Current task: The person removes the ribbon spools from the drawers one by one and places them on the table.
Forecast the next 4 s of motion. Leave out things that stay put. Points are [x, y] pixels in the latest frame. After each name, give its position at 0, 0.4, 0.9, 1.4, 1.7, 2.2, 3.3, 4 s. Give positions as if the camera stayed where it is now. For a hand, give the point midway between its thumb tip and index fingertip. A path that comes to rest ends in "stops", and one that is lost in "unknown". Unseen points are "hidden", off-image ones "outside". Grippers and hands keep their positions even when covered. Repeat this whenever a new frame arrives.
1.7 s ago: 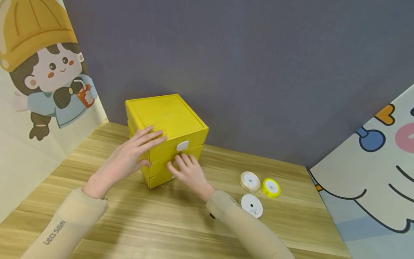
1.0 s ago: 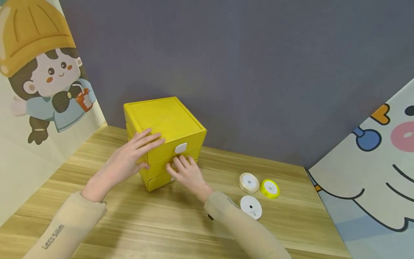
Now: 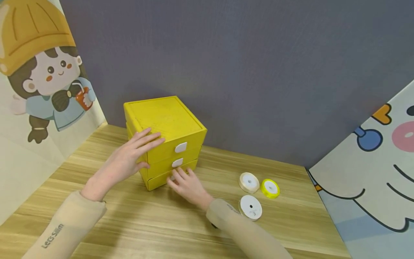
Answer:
yellow bottom drawer: [171, 177] [171, 176] [171, 176] [172, 178] [174, 180] [177, 185] [182, 194] [183, 196]
right hand: [173, 181] [171, 181] [170, 180] [171, 182] [175, 188] [181, 198] [191, 215] [193, 220]

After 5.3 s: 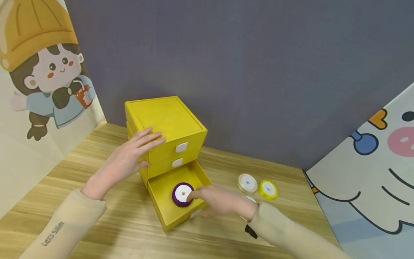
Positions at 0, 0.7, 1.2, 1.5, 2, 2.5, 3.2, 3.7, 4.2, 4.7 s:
purple ribbon spool: [183, 194] [183, 194] [183, 194] [183, 194] [183, 194] [182, 196] [182, 197] [196, 185] [236, 181] [268, 194]
right hand: [196, 211] [187, 196] [182, 194] [179, 195] [174, 199] [175, 203] [176, 202] [192, 188] [233, 183] [265, 196]

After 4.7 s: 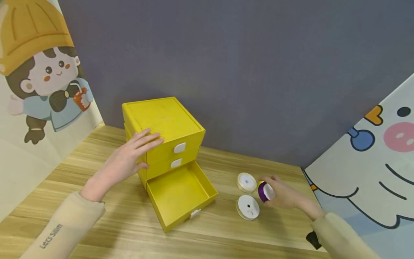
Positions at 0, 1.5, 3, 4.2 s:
purple ribbon spool: [267, 192] [272, 213] stops
right hand: [264, 194] [269, 214] [267, 207] [223, 209]

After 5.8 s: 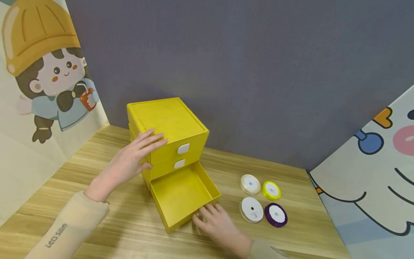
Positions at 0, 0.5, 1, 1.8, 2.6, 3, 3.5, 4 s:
yellow bottom drawer: [184, 196] [184, 196] [182, 191] [178, 183] [176, 179] stops
right hand: [201, 220] [197, 216] [191, 206] [183, 189] [176, 182] [176, 181] stops

